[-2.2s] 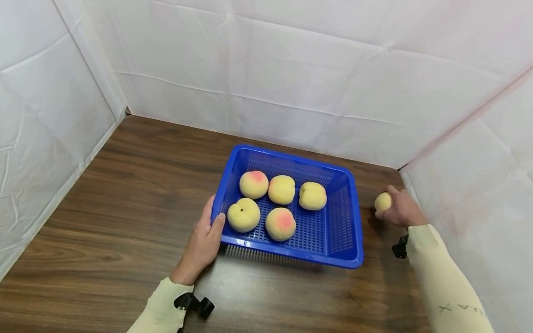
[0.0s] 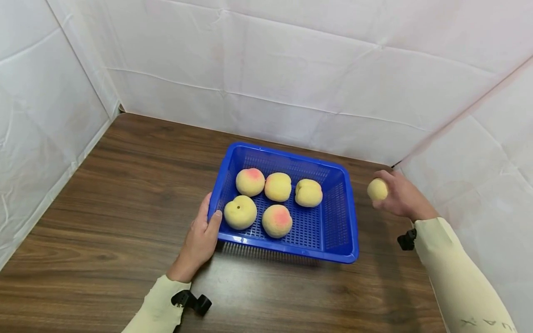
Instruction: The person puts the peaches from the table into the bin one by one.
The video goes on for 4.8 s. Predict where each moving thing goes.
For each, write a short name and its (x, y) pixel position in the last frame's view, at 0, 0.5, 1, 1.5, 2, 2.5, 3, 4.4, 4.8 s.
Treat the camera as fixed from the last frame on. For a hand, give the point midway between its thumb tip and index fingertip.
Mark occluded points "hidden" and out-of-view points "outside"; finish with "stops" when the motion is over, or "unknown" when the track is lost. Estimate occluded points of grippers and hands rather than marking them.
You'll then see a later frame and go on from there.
yellow peach: (379, 191) (374, 188) (366, 188) (357, 189) (350, 189) (341, 192) (333, 194) (311, 209) (308, 217)
right hand: (372, 191) (366, 189) (359, 189) (349, 190) (342, 191) (334, 195) (325, 197) (303, 211) (303, 220)

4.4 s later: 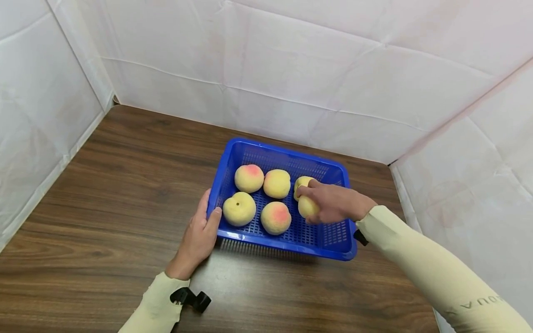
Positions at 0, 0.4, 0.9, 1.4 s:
yellow peach: (310, 206) (307, 214) (306, 222) hidden
right hand: (302, 209) (302, 217) (302, 226) unknown

